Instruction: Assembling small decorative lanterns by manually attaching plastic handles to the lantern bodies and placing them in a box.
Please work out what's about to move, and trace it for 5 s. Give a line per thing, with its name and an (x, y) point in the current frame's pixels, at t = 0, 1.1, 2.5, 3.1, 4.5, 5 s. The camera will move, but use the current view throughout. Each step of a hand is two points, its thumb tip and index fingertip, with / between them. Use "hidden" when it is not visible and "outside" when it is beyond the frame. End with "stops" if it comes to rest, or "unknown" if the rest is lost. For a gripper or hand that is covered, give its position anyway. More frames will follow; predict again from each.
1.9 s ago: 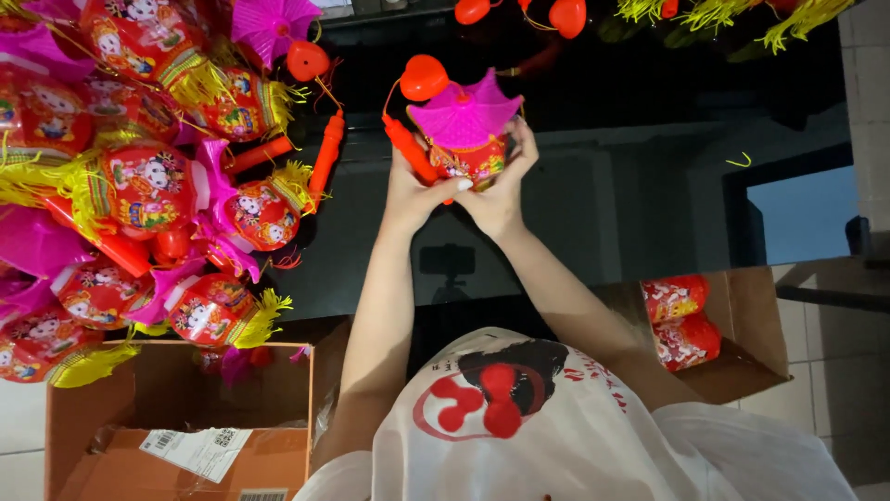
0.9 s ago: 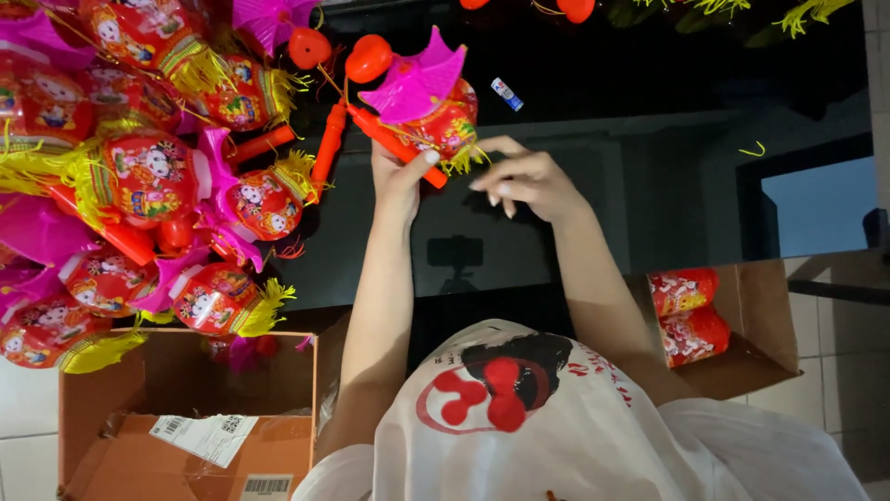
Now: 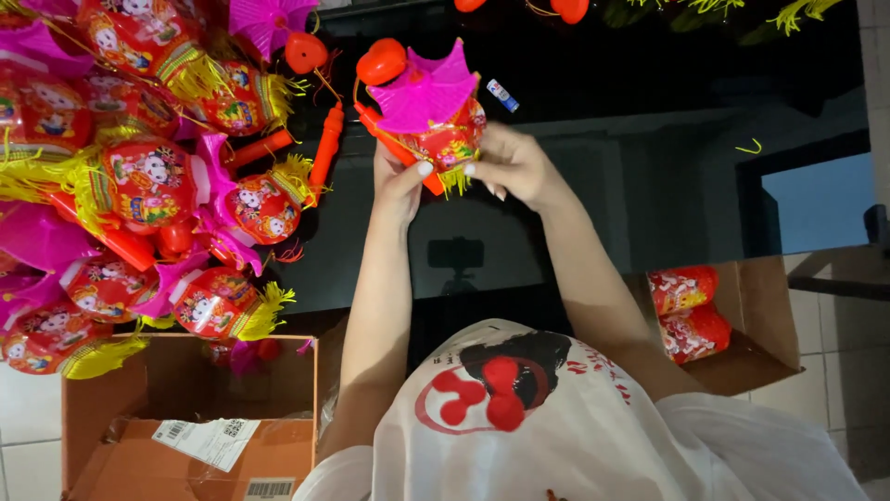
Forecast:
red lantern with pink roof and yellow tassel: (439, 122) (427, 105) (424, 146) (404, 133) (419, 116) (398, 127)
red plastic lantern handle tube: (403, 153) (422, 174) (534, 92) (502, 121) (501, 121) (492, 128)
blue and white battery: hidden hidden (352, 149) (352, 149) (352, 149) (379, 161)
left hand: (434, 162)/(403, 115) (444, 156)/(389, 138) (416, 183)/(419, 124) (393, 148)/(388, 116) (443, 112)/(400, 124) (355, 137)/(337, 138)
right hand: (467, 170)/(465, 125) (397, 188)/(415, 149) (513, 108)/(508, 64) (508, 122)/(490, 110) (504, 117)/(486, 131) (496, 115)/(478, 122)

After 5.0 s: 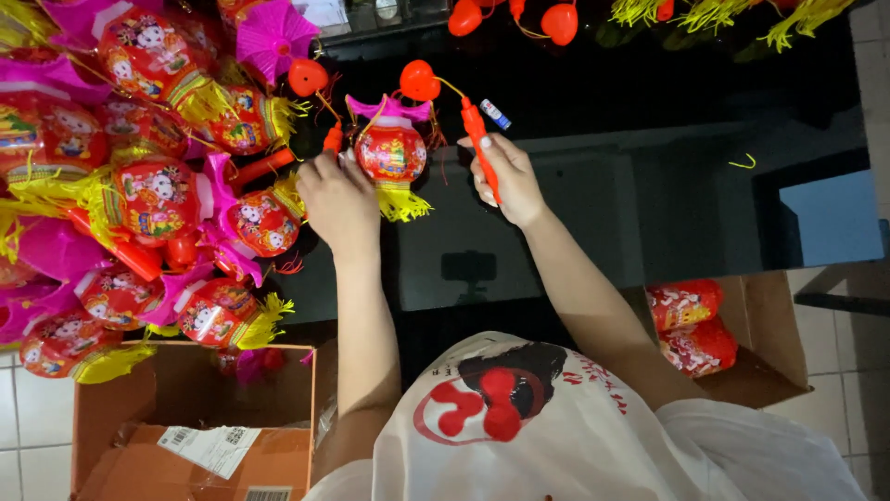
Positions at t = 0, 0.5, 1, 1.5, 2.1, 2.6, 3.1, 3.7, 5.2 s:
red lantern with pink roof and yellow tassel: (391, 150) (389, 152) (389, 151) (387, 153) (360, 164) (355, 171) (354, 174) (355, 176) (354, 181)
blue and white battery: (369, 184) (394, 195) (419, 206) (446, 151) (418, 143) (425, 152) (423, 154) (426, 156) (451, 152)
left hand: (350, 160)/(334, 162) (345, 165)/(335, 167) (416, 216)/(427, 177) (473, 132)/(479, 118) (447, 129)/(452, 117) (438, 128)/(443, 116) (435, 128)/(441, 118) (440, 128)/(446, 118) (431, 122)/(450, 117)
right hand: (484, 139)/(467, 145) (480, 141)/(464, 143) (481, 148)/(477, 136) (491, 152)/(480, 148) (476, 175)/(485, 165) (491, 166)/(489, 146) (485, 171)/(484, 151) (479, 169)/(471, 160) (471, 170)/(480, 152)

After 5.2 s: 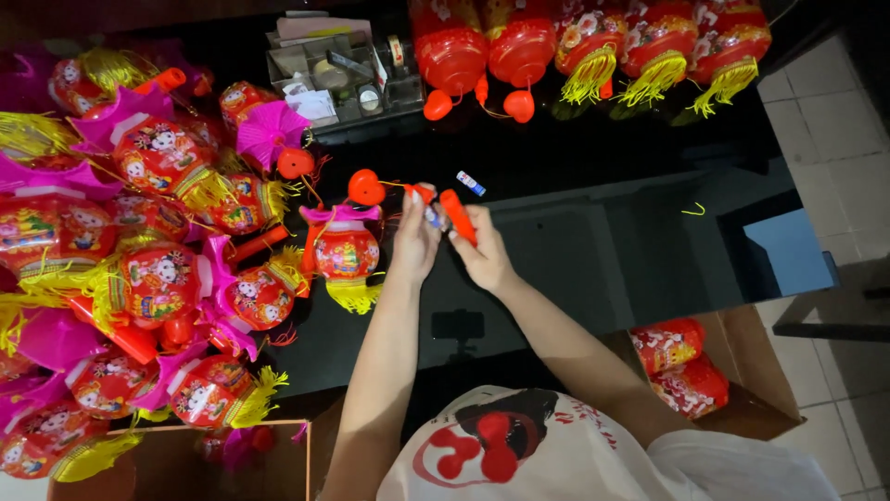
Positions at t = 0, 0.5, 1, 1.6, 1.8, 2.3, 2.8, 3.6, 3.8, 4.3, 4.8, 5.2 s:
red lantern with pink roof and yellow tassel: (346, 250) (347, 248) (343, 258) (337, 264) (336, 269) (334, 269) (335, 267) (337, 266) (339, 261) (337, 264) stops
red plastic lantern handle tube: (460, 220) (458, 218) (490, 203) (463, 214) (452, 227) (454, 224) (456, 208) (445, 217) (453, 230) (451, 222) (449, 228) (450, 202)
blue and white battery: (434, 218) (441, 218) (464, 201) (434, 205) (421, 201) (429, 199) hidden hidden hidden hidden hidden hidden
left hand: (414, 194)/(431, 188) (420, 197)/(442, 194) (443, 208)/(435, 202) (429, 199)/(415, 206) (414, 194)/(403, 204) (432, 198)/(413, 203) (451, 209)/(428, 207) (453, 210)/(426, 205) (465, 216)/(437, 209) (453, 203)/(432, 205) (452, 207)/(430, 207) (423, 196)/(418, 195)
right hand: (453, 233)/(460, 216) (445, 226)/(450, 216) (468, 209)/(469, 197) (462, 220)/(453, 216) (458, 230)/(453, 234) (456, 227)/(450, 231) (465, 217)/(454, 216) (466, 183)/(464, 175) (460, 191)/(456, 178) (449, 214)/(467, 162) (446, 222)/(456, 182) (449, 218)/(450, 187)

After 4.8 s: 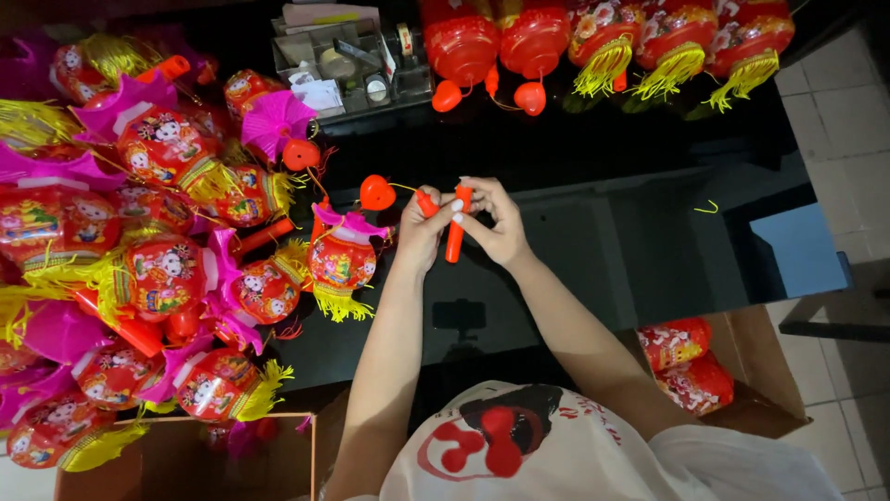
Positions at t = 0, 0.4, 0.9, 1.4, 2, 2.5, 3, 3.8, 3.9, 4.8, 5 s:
red lantern with pink roof and yellow tassel: (342, 259) (341, 263) (342, 262) (342, 258) (340, 249) (344, 241) (348, 235) (349, 237) (349, 237) stops
red plastic lantern handle tube: (458, 224) (459, 197) (461, 208) (463, 208) (461, 210) (464, 204) (464, 206) (462, 207) (461, 206) (458, 205) (465, 219)
left hand: (460, 203)/(438, 203) (431, 191)/(426, 191) (434, 186)/(435, 170) (438, 186)/(428, 170) (439, 186)/(433, 169) (444, 188)/(440, 167) (444, 190)/(444, 168) stops
right hand: (454, 218)/(465, 177) (457, 214)/(458, 182) (455, 217)/(454, 195) (456, 214)/(455, 194) (457, 218)/(458, 195) (459, 216)/(462, 195) (455, 218)/(465, 201) (454, 219)/(460, 197) (459, 214)/(457, 203) (453, 220)/(457, 206) (470, 205)/(451, 214)

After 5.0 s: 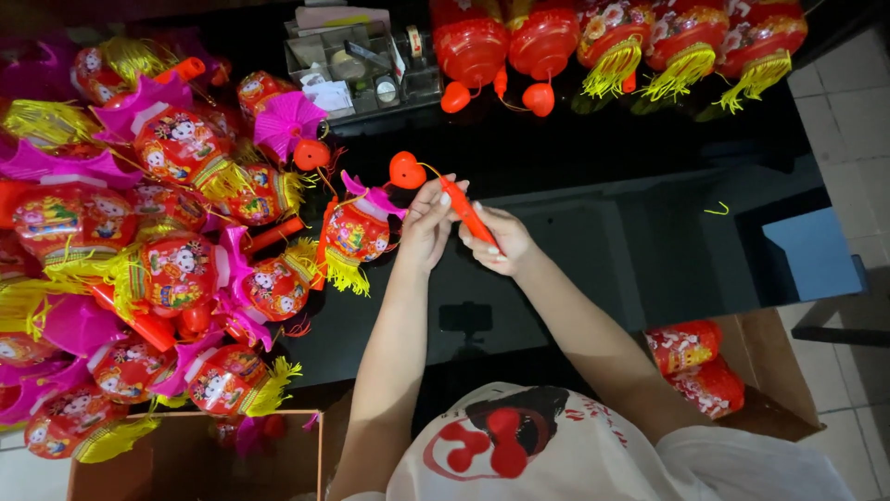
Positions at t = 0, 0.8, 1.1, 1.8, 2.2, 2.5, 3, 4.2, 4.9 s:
red lantern with pink roof and yellow tassel: (357, 230) (357, 231) (377, 214) (414, 202) (428, 205) (432, 203) (427, 194) (425, 192) (427, 186)
red plastic lantern handle tube: (471, 220) (476, 226) (486, 207) (486, 201) (487, 204) (491, 197) (493, 197) (488, 204) (496, 195)
left hand: (449, 196)/(452, 175) (455, 196)/(454, 177) (484, 222)/(477, 203) (409, 194)/(392, 177) (396, 199)/(432, 190) (407, 200)/(434, 189) (407, 200)/(430, 189) (411, 200)/(422, 185) (412, 195)/(423, 180)
right hand: (477, 206)/(458, 215) (469, 210)/(454, 209) (488, 196)/(473, 201) (485, 188)/(471, 182) (494, 181)/(470, 184) (498, 177)/(471, 176) (495, 180)/(474, 174) (487, 189)/(467, 185) (498, 177)/(468, 169)

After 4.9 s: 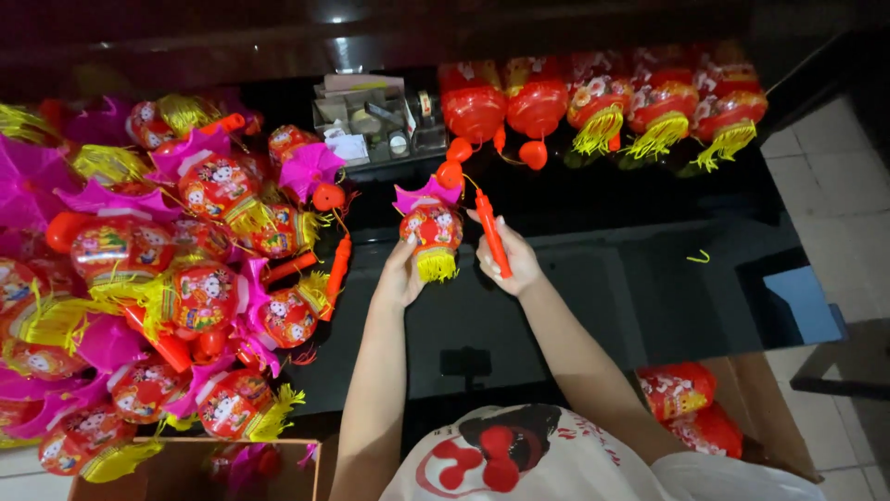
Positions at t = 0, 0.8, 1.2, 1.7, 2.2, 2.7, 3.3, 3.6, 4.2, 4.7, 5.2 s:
red lantern with pink roof and yellow tassel: (431, 227) (450, 224) (447, 226) (446, 228) (445, 226) (451, 218) (459, 223) (434, 215) (425, 217) (426, 221) (435, 229)
red plastic lantern handle tube: (494, 237) (492, 224) (493, 224) (495, 226) (491, 228) (506, 228) (514, 233) (501, 235) (484, 236) (476, 240) (487, 234)
left hand: (418, 235)/(428, 222) (441, 242)/(445, 210) (440, 243)/(443, 212) (440, 251)/(437, 216) (450, 260)/(425, 205) (461, 243)/(433, 206) (453, 238)/(443, 213) (458, 241)/(414, 205) (446, 240)/(395, 200) (435, 244)/(408, 206) (442, 253)/(422, 214)
right hand: (495, 221)/(469, 213) (500, 207)/(470, 211) (500, 213)/(473, 215) (501, 217)/(478, 221) (499, 220)/(476, 213) (491, 230)/(487, 211) (497, 218)/(502, 217) (486, 226)/(482, 223) (485, 223)/(471, 215) (481, 229)/(465, 221) (486, 223)/(475, 215)

